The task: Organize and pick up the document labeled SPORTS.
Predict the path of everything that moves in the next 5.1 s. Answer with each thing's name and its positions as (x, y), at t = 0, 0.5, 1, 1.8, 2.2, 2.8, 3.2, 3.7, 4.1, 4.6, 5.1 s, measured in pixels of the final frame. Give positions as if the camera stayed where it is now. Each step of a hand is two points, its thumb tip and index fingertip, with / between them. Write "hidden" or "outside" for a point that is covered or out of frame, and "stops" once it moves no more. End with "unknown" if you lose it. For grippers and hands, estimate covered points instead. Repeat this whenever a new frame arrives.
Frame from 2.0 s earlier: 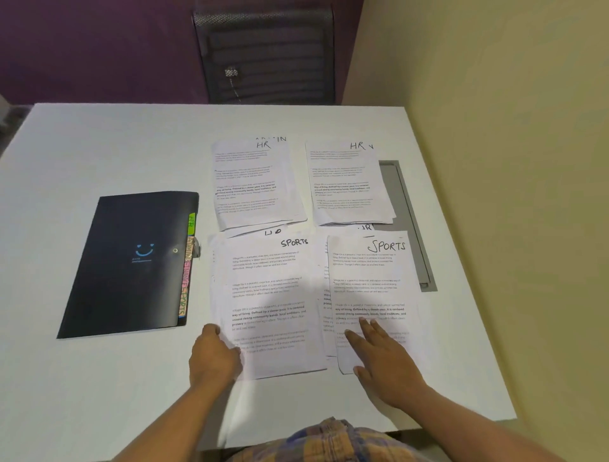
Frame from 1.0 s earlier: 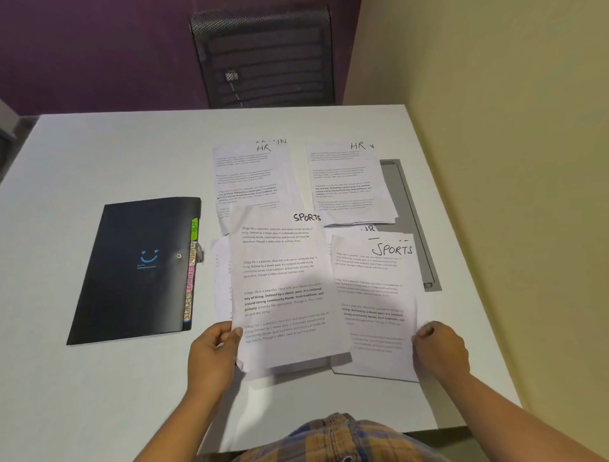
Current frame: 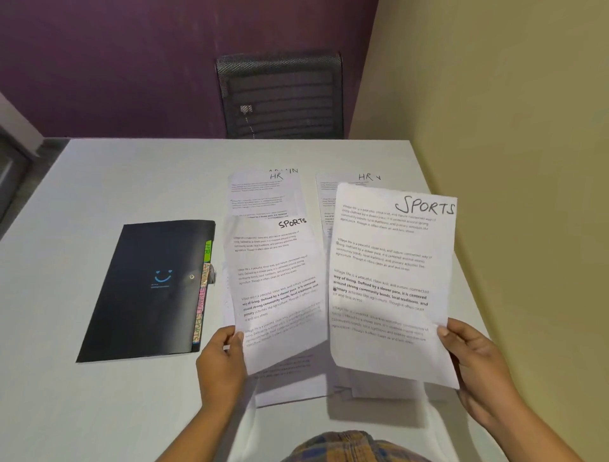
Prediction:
white sheet labeled SPORTS: (278, 288) (299, 291) (311, 301) (327, 307) (310, 302) hidden hidden hidden hidden hidden hidden
white sheet labeled SPORTS: (392, 281) (322, 306) (311, 338) (330, 312) (310, 305) (343, 302) (376, 315) (365, 329) (364, 332) (358, 327) (347, 332)
paper stack with FINANCE on top: hidden (275, 323) (275, 323) (275, 323) (275, 323) (272, 320) (275, 326) (264, 342) (263, 351) (262, 356) (268, 356)
left hand: (236, 333)/(239, 330) (259, 337)/(268, 337) (282, 323)/(279, 310) (293, 316)/(291, 301) (281, 302)/(284, 287) (252, 318)/(236, 327) (267, 341)/(237, 332) (241, 359)/(241, 343) (238, 351)/(234, 352) (261, 345)/(228, 346) (269, 356)/(240, 349)
right hand: (433, 332)/(429, 324) (377, 325)/(375, 318) (370, 342)/(353, 334) (352, 319)/(348, 309) (353, 328)/(345, 308) (380, 311)/(374, 312) (410, 332)/(406, 332) (401, 342)/(395, 344) (401, 343)/(395, 341) (397, 336)/(393, 329) (387, 341)/(383, 337)

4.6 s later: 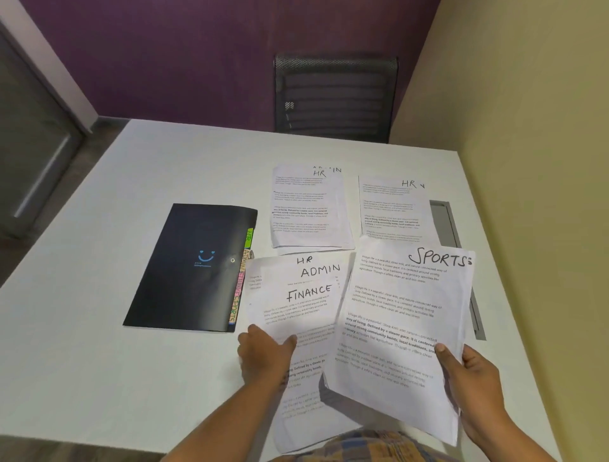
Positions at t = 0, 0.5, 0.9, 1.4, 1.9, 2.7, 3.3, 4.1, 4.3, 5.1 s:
white sheet labeled SPORTS: (402, 331) (391, 334) (404, 327) (417, 334) (399, 327) (350, 311) (354, 320) (355, 315) (358, 315) (366, 318)
paper stack with FINANCE on top: (301, 345) (305, 346) (311, 341) (324, 337) (316, 337) (331, 343) stops
paper stack with FINANCE on top: hidden hidden hidden hidden hidden (412, 337) (406, 348) (419, 379) (417, 387) (416, 373)
left hand: (296, 335)/(263, 332) (301, 347)/(274, 336) (315, 341)/(280, 333) (308, 332)/(305, 327) (318, 303)/(304, 297) (311, 307)/(315, 303) (315, 317)/(318, 306) (317, 313)/(318, 302) (322, 312)/(321, 301) (330, 314)/(327, 302)
right hand: (438, 346)/(434, 339) (428, 349)/(424, 344) (440, 346)/(435, 340) (454, 355)/(447, 349) (438, 343)/(428, 341) (453, 360)/(480, 370) (454, 390)/(458, 387) (479, 412)/(472, 393) (470, 390)/(466, 391) (467, 374)/(495, 392)

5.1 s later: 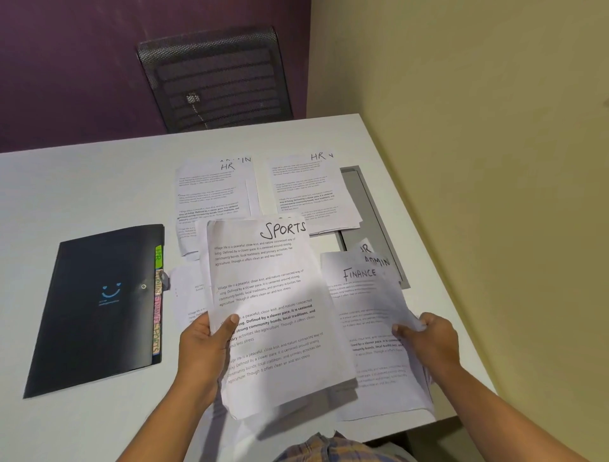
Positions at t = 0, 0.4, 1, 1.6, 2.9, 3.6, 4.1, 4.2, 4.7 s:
white sheet labeled SPORTS: (279, 309) (278, 309) (281, 306) (301, 288) (267, 270) (244, 223) (239, 232) (237, 235) (241, 237)
paper stack with FINANCE on top: (375, 331) (369, 333) (361, 330) (284, 227) stops
left hand: (238, 317)/(237, 305) (240, 318)/(239, 306) (240, 314)/(240, 303) (256, 310)/(253, 296) (236, 291)/(242, 282) (218, 243)/(223, 239) (222, 247)/(225, 253) stops
right hand: (392, 327)/(416, 336) (407, 314)/(403, 329) (388, 288)/(398, 278) (320, 294)/(325, 283) (305, 271)/(298, 272) (336, 207)/(347, 210) (327, 219)/(333, 215) (331, 220)/(337, 214) (344, 232)/(344, 217)

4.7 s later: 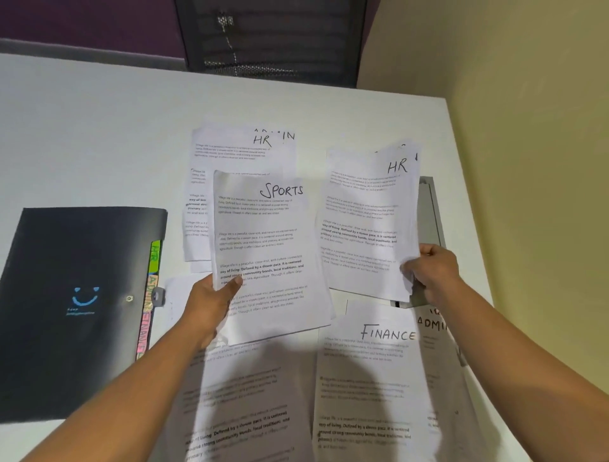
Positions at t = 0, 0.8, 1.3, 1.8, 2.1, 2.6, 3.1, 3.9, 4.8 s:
white sheet labeled SPORTS: (268, 254) (270, 256) (270, 256) (270, 256) (270, 257) (270, 256) (270, 258) (259, 295) (321, 338)
white sheet labeled SPORTS: hidden hidden hidden (423, 240) (421, 246) (421, 247) (436, 242) (356, 304) (307, 367)
paper stack with HR on top: (368, 221) (367, 237) (365, 241) (364, 244) (372, 245) stops
left hand: (242, 274)/(242, 271) (241, 278)/(241, 271) (242, 278)/(242, 272) (242, 277)/(244, 270) (242, 277)/(243, 271) (242, 280)/(244, 273) (242, 280)/(243, 273) (256, 325)/(260, 309) (262, 381)/(252, 363)
right hand: (403, 275)/(407, 255) (401, 267)/(403, 260) (408, 247)/(414, 264) (432, 250)/(437, 261) (430, 265)/(452, 257) (421, 266)/(456, 266) (483, 251)/(480, 259) (418, 329)/(411, 335) (353, 370)/(359, 357)

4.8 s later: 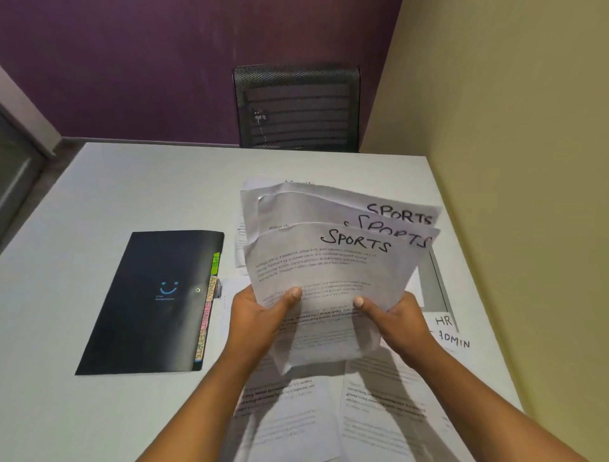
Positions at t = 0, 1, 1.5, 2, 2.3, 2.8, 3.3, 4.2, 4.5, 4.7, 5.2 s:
white sheet labeled SPORTS: (325, 291) (323, 326) (325, 327) (343, 272) (349, 264) (350, 265) (349, 263) (350, 261) (350, 263) (351, 258) hidden
white sheet labeled SPORTS: hidden hidden hidden hidden hidden hidden hidden (255, 201) (232, 160) (244, 148) (326, 312)
left hand: (299, 292)/(294, 280) (294, 324)/(288, 313) (284, 326)/(293, 325) (262, 260)/(259, 266) (248, 227)/(231, 229) (269, 239)/(244, 230) (259, 233)/(254, 217) (245, 197)/(250, 200) (209, 146)/(221, 149) (208, 147)/(221, 153) (274, 329)/(261, 305)
right hand: (355, 299)/(358, 289) (353, 341)/(351, 329) (358, 326)/(350, 328) (370, 277)/(365, 275) (374, 271)/(372, 274) (374, 269)/(372, 269) (373, 269)/(373, 270) (372, 269)/(373, 269) (372, 269)/(371, 268) (374, 261)/(373, 261) (354, 320)/(348, 304)

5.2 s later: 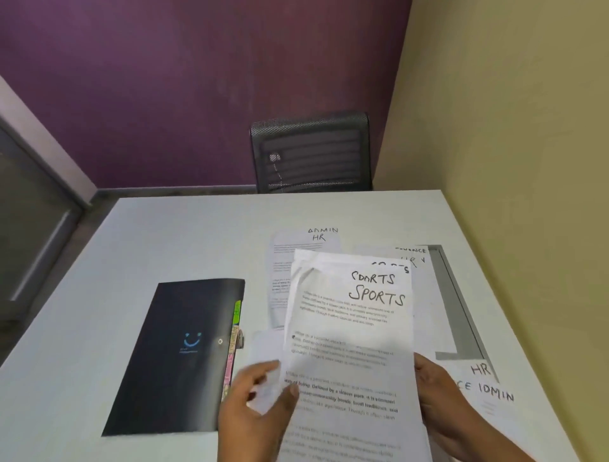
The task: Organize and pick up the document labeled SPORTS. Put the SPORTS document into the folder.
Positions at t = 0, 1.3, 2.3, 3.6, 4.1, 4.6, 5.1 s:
white sheet labeled SPORTS: (352, 371) (351, 390) (306, 412) (311, 422) (317, 425) (336, 429) (331, 411)
black smiley folder with tabs: (182, 351) (182, 351) (182, 351) (175, 344) (163, 347) (159, 343) (156, 343)
left hand: (298, 392)/(285, 366) (309, 385)/(312, 384) (262, 417)/(270, 407) (189, 418)/(197, 381) (179, 407)/(188, 383) (160, 401)/(165, 384) (154, 396)/(159, 379)
right hand: (382, 379)/(374, 360) (370, 401)/(369, 385) (346, 409)/(339, 410) (347, 438)/(344, 441) (353, 436)/(350, 442) (373, 439)/(366, 448) (368, 424)/(360, 424)

